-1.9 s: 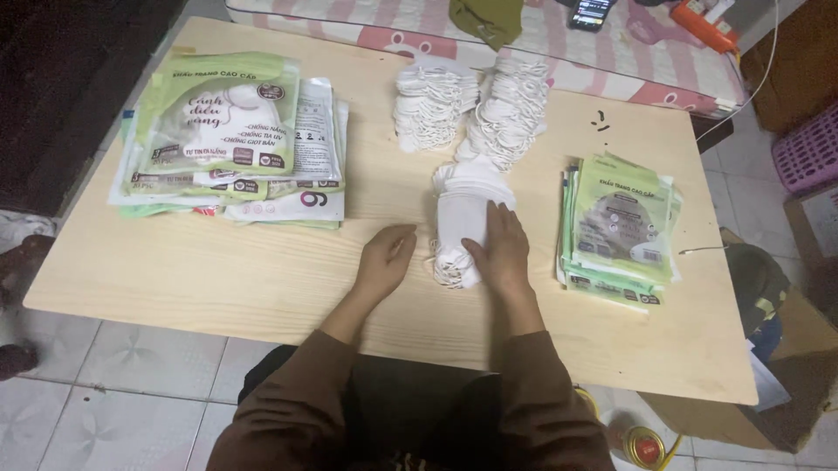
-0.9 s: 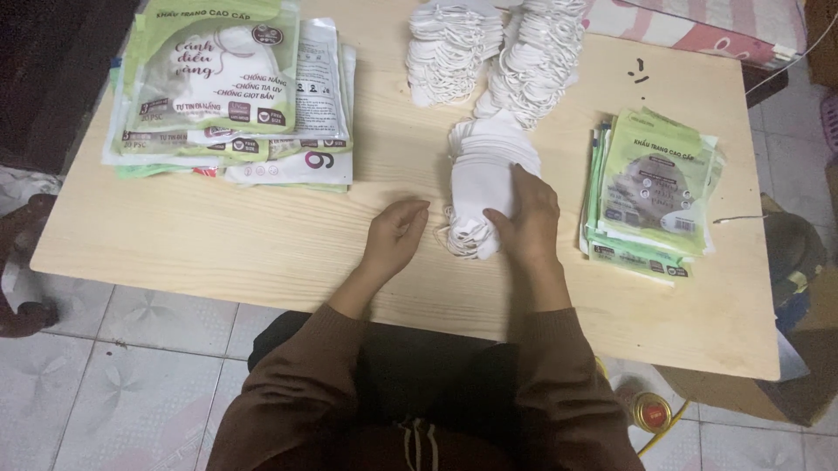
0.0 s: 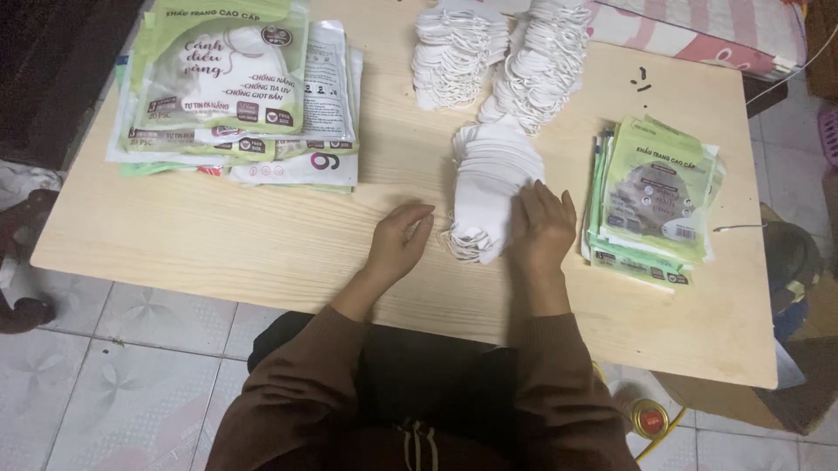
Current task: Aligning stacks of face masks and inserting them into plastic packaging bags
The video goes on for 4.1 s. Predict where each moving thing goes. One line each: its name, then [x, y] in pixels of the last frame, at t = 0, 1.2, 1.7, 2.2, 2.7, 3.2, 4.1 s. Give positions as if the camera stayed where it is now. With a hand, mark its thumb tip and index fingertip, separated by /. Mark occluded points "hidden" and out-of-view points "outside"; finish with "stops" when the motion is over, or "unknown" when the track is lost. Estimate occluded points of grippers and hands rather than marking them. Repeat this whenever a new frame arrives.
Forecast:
white face mask: hidden [485, 202] [520, 197] [457, 237] hidden hidden hidden
white face mask: hidden hidden hidden hidden [485, 195] [486, 195] [454, 227]
left hand: [429, 214]/[433, 205] [424, 218]/[438, 216] [411, 207]/[424, 204] [421, 212]/[439, 213] [422, 213]/[437, 213] [420, 213]/[435, 212] [413, 206]/[429, 200]
right hand: [516, 199]/[521, 193] [489, 205]/[516, 176] [552, 193]/[564, 192] [476, 225]/[486, 221] [494, 200]/[514, 183] [490, 208]/[527, 165] [464, 225]/[477, 210]

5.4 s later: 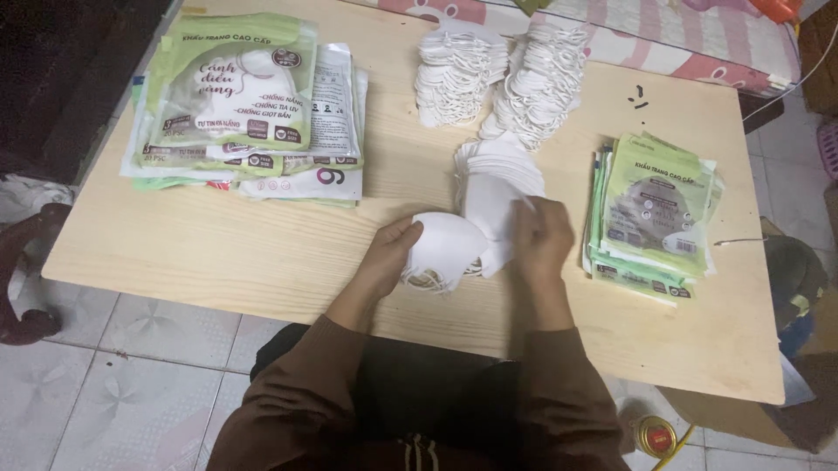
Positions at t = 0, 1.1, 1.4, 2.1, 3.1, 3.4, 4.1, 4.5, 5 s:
stack of white face masks: [443, 249] [447, 247] [442, 245] [434, 248] [444, 267] stops
white face mask: [492, 212] [451, 245] hidden hidden hidden hidden hidden hidden hidden
white face mask: hidden hidden [488, 221] [515, 239] [449, 263] hidden hidden hidden hidden
white face mask: hidden hidden hidden hidden hidden [489, 221] [530, 215] [465, 266] [452, 263]
left hand: [420, 225]/[433, 220] [421, 224]/[432, 217] [413, 220]/[425, 214] [408, 220]/[419, 219] [431, 236]/[442, 237] [431, 236]/[441, 235] [427, 233]/[436, 233] [434, 236]/[443, 235] [432, 233]/[444, 235]
right hand: [522, 204]/[527, 200] [477, 224]/[483, 218] [494, 232]/[512, 211] [533, 229]/[536, 223] [461, 240]/[467, 232] [501, 232]/[517, 209] [546, 216]/[569, 197] [473, 262]/[476, 242] [458, 262]/[463, 244]

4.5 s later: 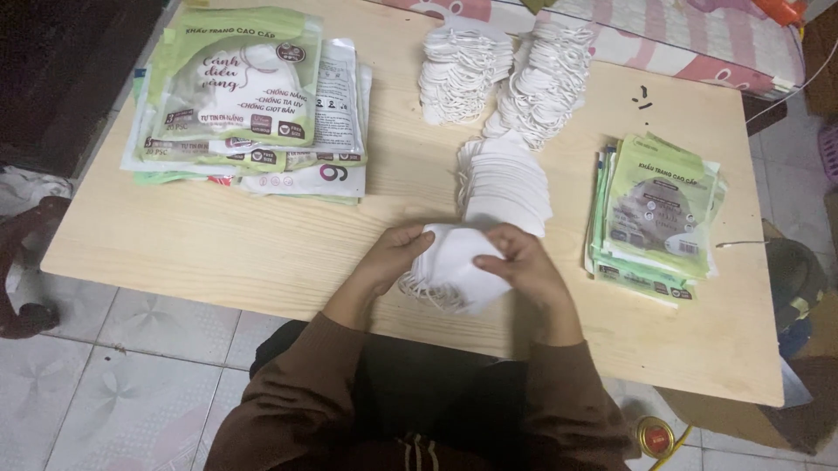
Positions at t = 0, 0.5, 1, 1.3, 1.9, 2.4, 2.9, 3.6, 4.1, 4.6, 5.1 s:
stack of white face masks: [448, 267] [449, 265] [450, 263] [449, 258] [449, 257] [438, 251] [449, 263] stops
white face mask: hidden hidden hidden [491, 217] [498, 225] [541, 229] [463, 255] [465, 251] [457, 260] hidden hidden
left hand: [437, 234]/[446, 233] [435, 231]/[447, 234] [443, 245]/[449, 226] [432, 242]/[438, 220] [430, 242]/[437, 222] [420, 235]/[426, 218] [425, 224]/[439, 217] [430, 227]/[443, 222] [428, 224]/[443, 220] [434, 236]/[442, 223] [427, 237]/[443, 234]
right hand: [476, 261]/[479, 240] [460, 260]/[466, 242] [453, 260]/[463, 242] [501, 223]/[515, 209] [511, 226]/[525, 217] [570, 222]/[592, 212] [485, 241]/[499, 230] [487, 233]/[500, 227] [474, 249]/[483, 240] [507, 223]/[520, 210] [523, 219]/[528, 210]

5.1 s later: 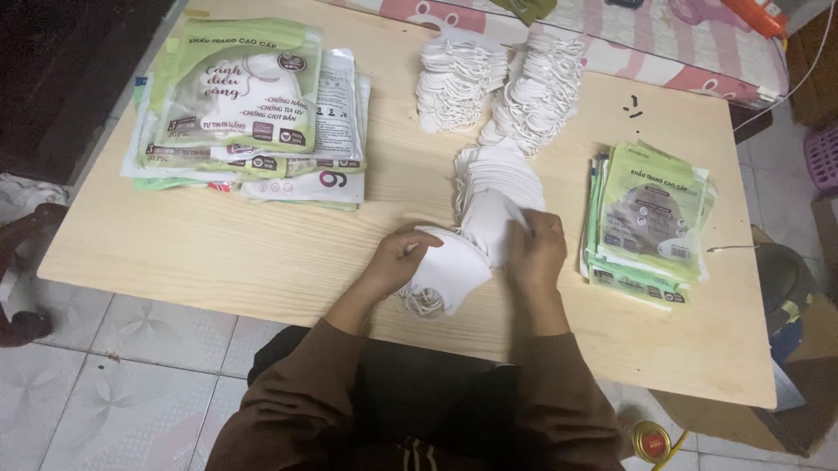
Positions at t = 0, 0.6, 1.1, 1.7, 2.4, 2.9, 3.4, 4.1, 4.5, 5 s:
white face mask: [494, 222] [461, 267] hidden hidden hidden hidden hidden hidden hidden hidden
white face mask: hidden hidden [490, 218] [525, 218] [461, 256] [471, 238] [453, 260] hidden hidden hidden
white face mask: hidden hidden hidden hidden hidden hidden hidden [496, 208] [510, 212] [467, 240]
left hand: [424, 242]/[440, 239] [432, 231]/[443, 233] [430, 239]/[434, 243] [427, 228]/[434, 222] [426, 225]/[443, 228] [424, 227]/[437, 232] [426, 230]/[443, 232] [423, 230]/[434, 227] [419, 229]/[429, 225] [416, 226]/[426, 220]
right hand: [517, 224]/[523, 216] [475, 252]/[478, 241] [503, 234]/[525, 207] [560, 217]/[573, 214] [483, 240]/[487, 232] [501, 227]/[504, 222] [474, 242]/[477, 238] [517, 224]/[535, 204] [547, 216]/[548, 211] [500, 223]/[506, 219]

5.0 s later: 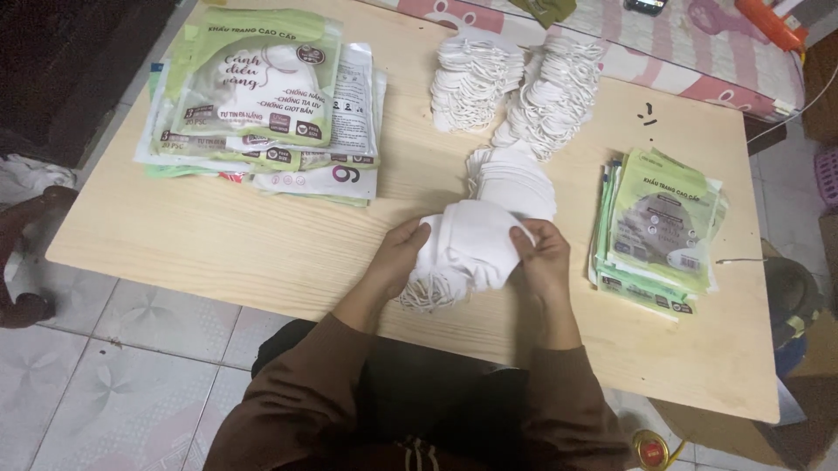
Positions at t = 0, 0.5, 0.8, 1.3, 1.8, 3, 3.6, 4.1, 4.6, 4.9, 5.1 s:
white face mask: [479, 241] [464, 247] [489, 237] [459, 249] hidden hidden hidden hidden hidden hidden hidden
white face mask: hidden hidden hidden hidden [508, 207] [470, 249] hidden hidden hidden hidden hidden
white face mask: hidden hidden hidden hidden hidden hidden [507, 202] [507, 202] [505, 204] [509, 211] [533, 202]
left hand: [428, 225]/[437, 219] [428, 221]/[442, 218] [425, 221]/[436, 217] [431, 222]/[444, 219] [438, 231]/[446, 229] [430, 226]/[439, 220] [439, 233]/[443, 221] stops
right hand: [513, 226]/[520, 222] [495, 235]/[499, 231] [525, 221]/[530, 218] [487, 239]/[490, 238] [523, 222]/[555, 200] [499, 233]/[504, 232] [519, 219]/[533, 211] [519, 225]/[557, 195] [542, 215]/[544, 214] [555, 214]/[556, 215] [579, 214]/[584, 217]

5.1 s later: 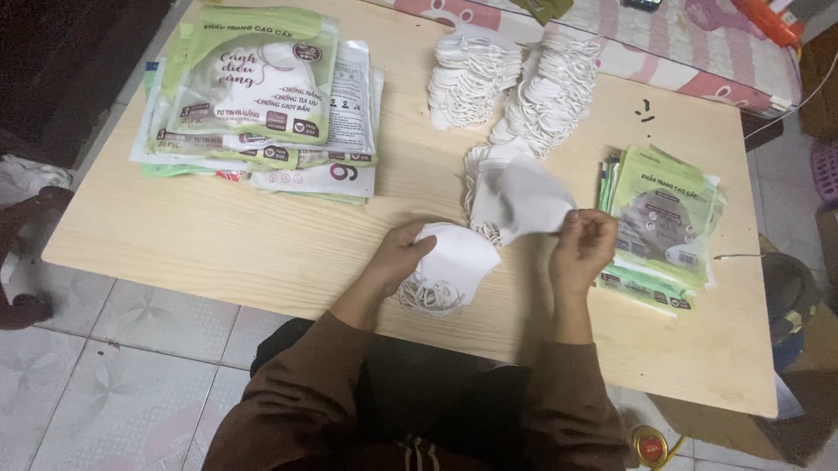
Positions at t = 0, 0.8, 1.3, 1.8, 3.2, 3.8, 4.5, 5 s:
white face mask: [530, 200] [460, 252] hidden hidden hidden hidden hidden hidden
white face mask: hidden hidden [506, 199] [509, 200] [464, 258] hidden hidden hidden
white face mask: hidden hidden hidden hidden [508, 197] [521, 198] [465, 257] hidden
left hand: [441, 234]/[446, 227] [432, 223]/[442, 220] [438, 235]/[442, 220] [435, 243]/[446, 229] [440, 235]/[443, 242] stops
right hand: [576, 212]/[581, 215] [498, 240]/[500, 240] [520, 218]/[547, 198] [524, 222]/[558, 193] [529, 208]/[547, 196] [557, 204]/[563, 204] [491, 242]/[495, 242] [517, 204]/[545, 178]

